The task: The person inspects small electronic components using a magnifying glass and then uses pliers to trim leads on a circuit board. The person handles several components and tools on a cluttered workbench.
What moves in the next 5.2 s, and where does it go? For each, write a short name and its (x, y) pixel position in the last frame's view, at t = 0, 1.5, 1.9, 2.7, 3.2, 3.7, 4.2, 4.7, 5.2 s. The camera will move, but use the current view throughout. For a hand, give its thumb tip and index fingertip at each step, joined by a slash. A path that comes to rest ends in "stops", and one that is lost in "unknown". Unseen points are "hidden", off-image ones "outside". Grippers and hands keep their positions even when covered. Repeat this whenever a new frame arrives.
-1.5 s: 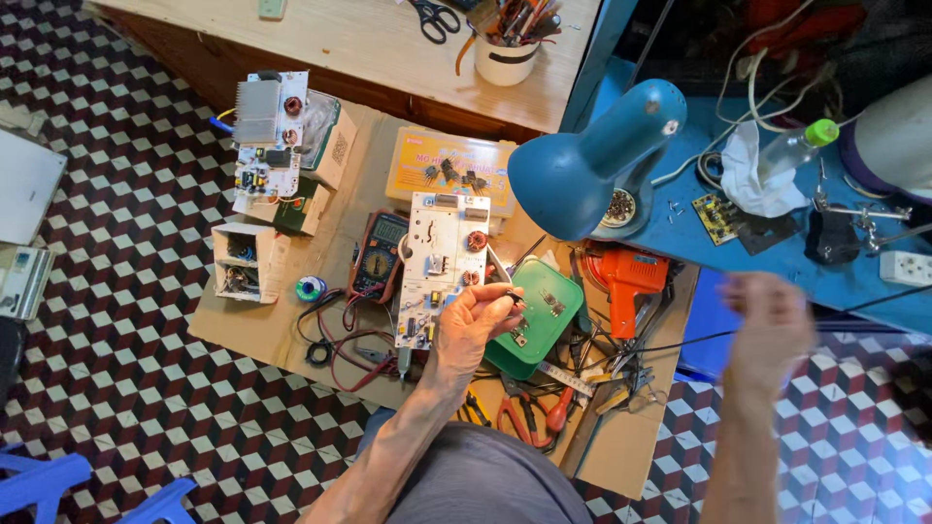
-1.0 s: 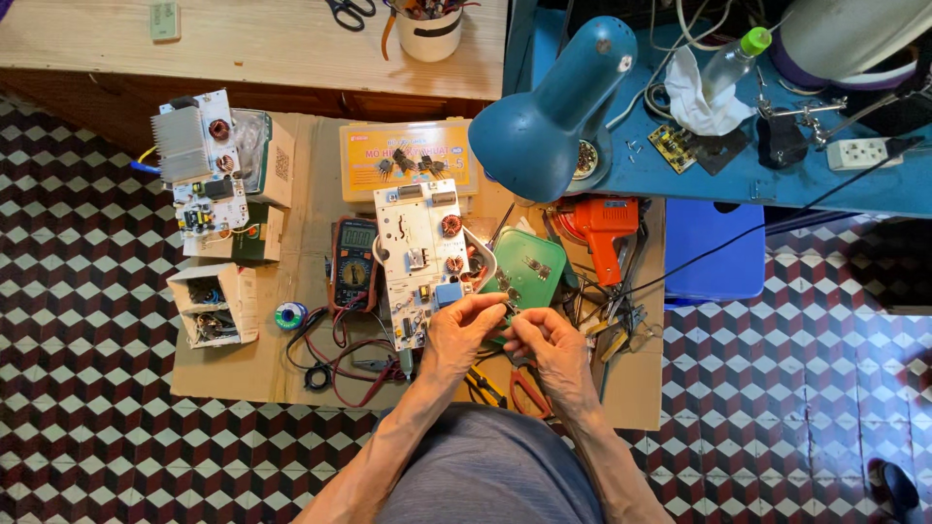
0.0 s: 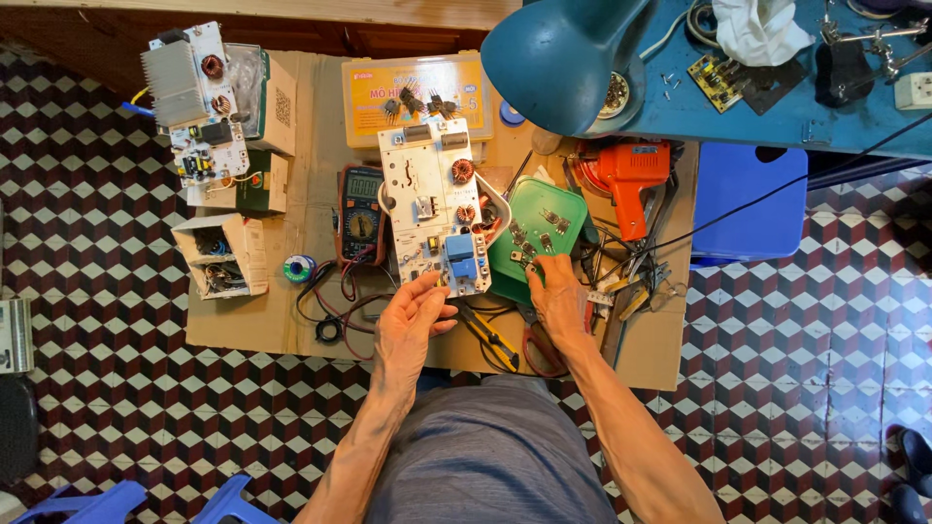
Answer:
small black three-legged transistor: hidden hidden (520, 242) (534, 220) (523, 189) (525, 177) stops
left hand: (437, 293)/(439, 277) (452, 296)/(457, 282) (453, 298)/(458, 283) (511, 204)/(527, 190) (504, 188)/(522, 175) (511, 181)/(527, 169) stops
right hand: (529, 273)/(536, 260) (530, 260)/(532, 252) (523, 253)/(526, 245) (541, 239)/(546, 221) (530, 201)/(526, 199) (535, 197)/(530, 193) (535, 196)/(531, 192) (531, 194)/(528, 189) (528, 194)/(525, 186)

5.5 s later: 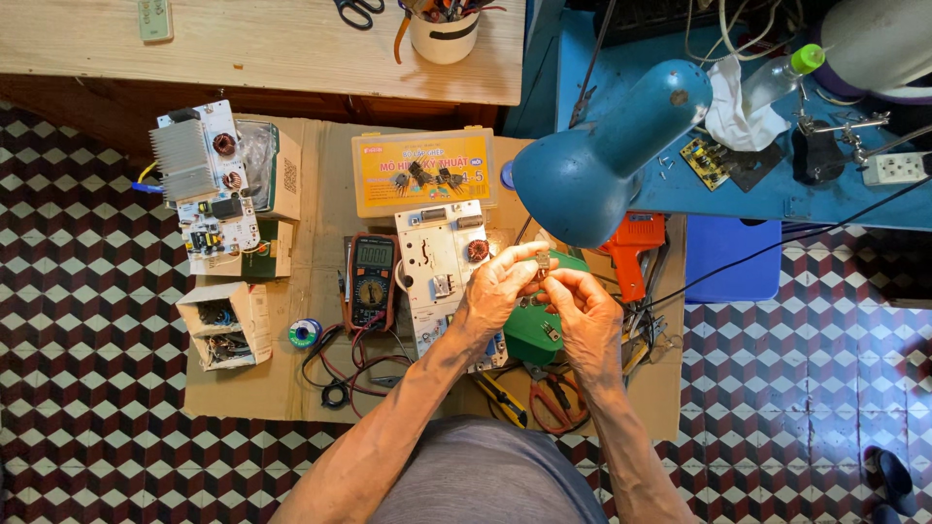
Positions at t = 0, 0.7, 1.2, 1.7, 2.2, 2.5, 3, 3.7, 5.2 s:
small black three-legged transistor: (542, 261) (541, 262) (541, 262) (541, 263) (541, 263) (539, 264) (540, 266) (537, 276) (541, 289)
left hand: (531, 264)/(546, 248) (529, 266)/(544, 249) (529, 267)/(543, 250) (523, 259)/(542, 251) (521, 258)/(542, 251) (522, 256)/(544, 250) (526, 259)/(543, 252) (524, 263)/(535, 261) (523, 289)/(529, 278)

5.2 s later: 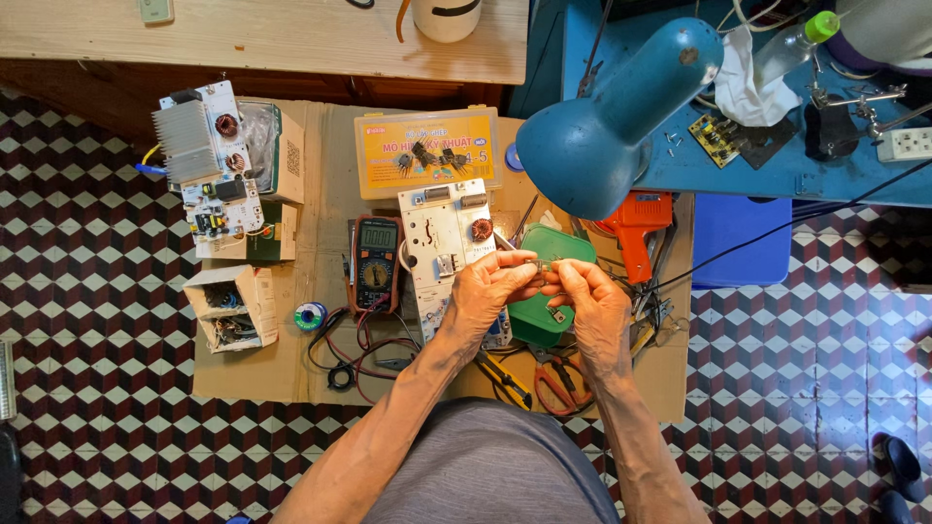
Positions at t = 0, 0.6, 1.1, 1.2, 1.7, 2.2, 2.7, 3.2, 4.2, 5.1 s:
small black three-legged transistor: (545, 268) (546, 272) (553, 283) (554, 284) (559, 283) (519, 290) (519, 283) (396, 264) (281, 398) (528, 293)
left hand: (526, 268)/(533, 257) (533, 270)/(541, 263) (536, 281)/(549, 280) (538, 282)/(551, 281) (539, 284)/(547, 280) (510, 285)/(512, 284) (504, 286)/(505, 279) (374, 287)/(378, 266) (264, 397)/(286, 381) (508, 301)/(522, 281)
right hand: (568, 269)/(553, 264) (559, 274)/(552, 269) (567, 284)/(560, 279) (567, 284)/(561, 279) (578, 285)/(563, 276) (634, 372)/(622, 377) (524, 387)/(530, 369) (589, 365)/(589, 360) (435, 384)/(443, 380) (578, 369)/(559, 379)

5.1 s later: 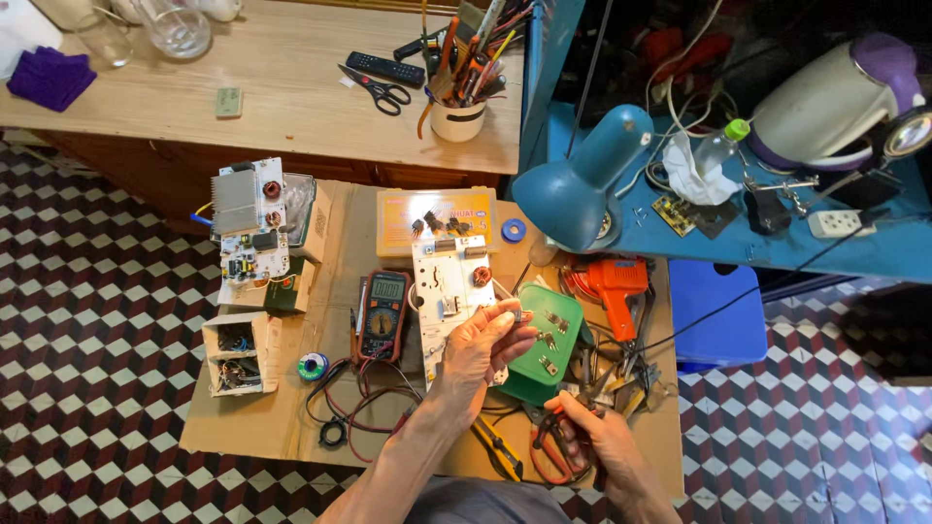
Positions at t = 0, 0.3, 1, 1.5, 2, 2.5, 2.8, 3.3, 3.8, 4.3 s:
small black three-legged transistor: (520, 314) (525, 299) (530, 293) (529, 292) (533, 294) (536, 295) (526, 310) (508, 312) (514, 311) (501, 311)
needle-nose pliers with red and black handles: (568, 429) (573, 391) (544, 354) (546, 352) (550, 352) (551, 358) (561, 363) (537, 371) stops
left hand: (503, 318)/(516, 307) (516, 304)/(522, 294) (518, 290)/(522, 287) (517, 292)/(522, 287) (520, 293)/(525, 290) (523, 295)/(527, 291) (514, 310)/(518, 304) (497, 314)/(502, 309) stops
right hand: (564, 395)/(548, 408) (586, 363)/(567, 377) (541, 354)/(516, 366) (546, 351)/(524, 368) (549, 351)/(528, 369) (551, 359)/(528, 371) (559, 365)/(537, 378) (535, 377)/(518, 391) stops

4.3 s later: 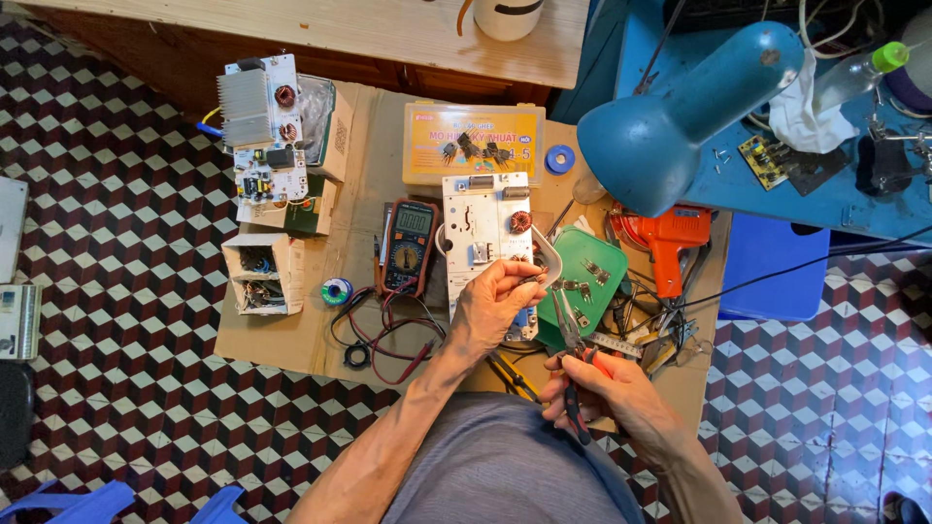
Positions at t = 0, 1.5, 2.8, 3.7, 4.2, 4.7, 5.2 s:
small black three-legged transistor: (536, 279) (540, 292) (549, 288) (550, 287) (554, 286) (552, 286) (505, 277)
needle-nose pliers with red and black handles: (577, 349) (579, 348) (593, 344) (580, 336) (578, 339) (577, 341) (531, 329)
left hand: (532, 285)/(537, 274) (544, 302)/(548, 279) (540, 294)/(547, 280) (539, 289)/(547, 282) (543, 290)/(551, 281) (540, 290)/(549, 285) (496, 281)/(503, 270)
right hand: (573, 358)/(552, 369) (578, 355)/(561, 372) (584, 349)/(565, 363) (575, 352)/(584, 319) (568, 349)/(572, 334) (565, 355)/(571, 352) (521, 340)/(530, 330)

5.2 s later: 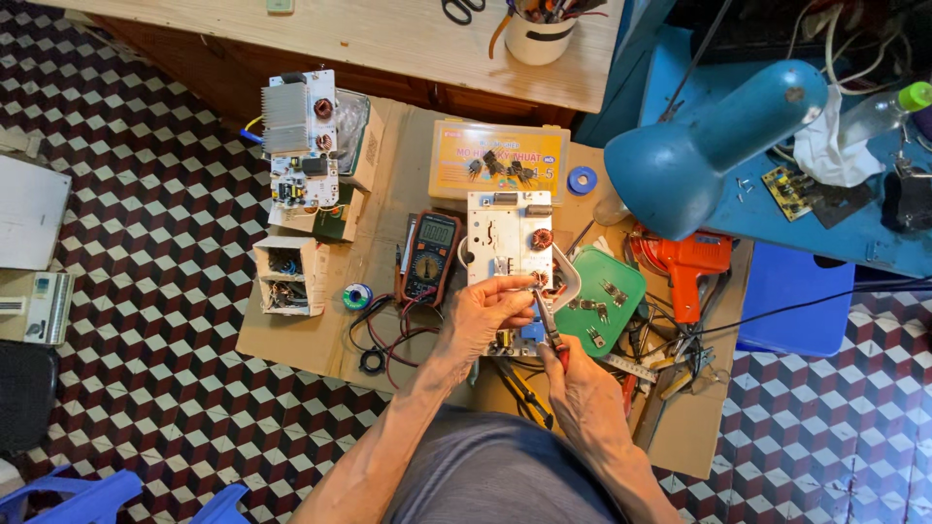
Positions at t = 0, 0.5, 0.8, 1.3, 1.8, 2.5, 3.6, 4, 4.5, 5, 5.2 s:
small black three-legged transistor: (533, 290) (476, 241) (476, 225) (475, 223) (477, 223) (475, 223) (584, 234) stops
needle-nose pliers with red and black handles: (556, 342) (503, 293) (508, 305) (513, 302) (513, 304) (512, 305) (600, 298) stops
left hand: (524, 293)/(531, 283) (474, 251)/(471, 237) (473, 234)/(472, 218) (472, 234)/(471, 218) (472, 232)/(471, 218) (473, 232)/(471, 217) (571, 233)/(578, 227) stops
right hand: (546, 352)/(554, 344) (493, 298)/(504, 301) (499, 311)/(505, 327) (501, 309)/(501, 328) (501, 308)/(501, 329) (502, 310)/(502, 333) (586, 297)/(583, 298) (585, 297)/(583, 301) (583, 297)/(595, 287) stops

